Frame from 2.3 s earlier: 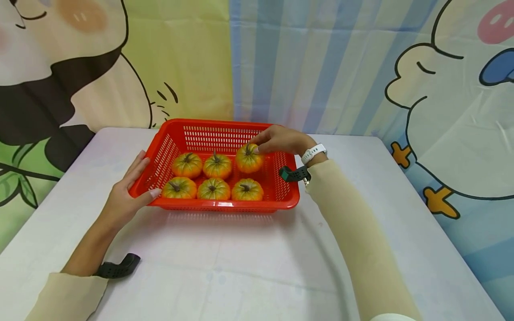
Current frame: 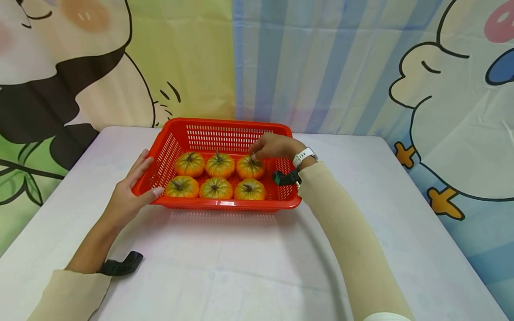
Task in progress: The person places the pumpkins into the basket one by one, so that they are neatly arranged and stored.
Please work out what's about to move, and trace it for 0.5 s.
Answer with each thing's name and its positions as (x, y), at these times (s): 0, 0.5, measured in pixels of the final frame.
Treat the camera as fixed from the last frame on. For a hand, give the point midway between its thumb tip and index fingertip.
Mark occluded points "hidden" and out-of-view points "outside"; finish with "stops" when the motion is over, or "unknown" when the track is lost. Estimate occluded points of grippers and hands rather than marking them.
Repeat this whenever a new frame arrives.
right hand: (248, 157) (251, 139)

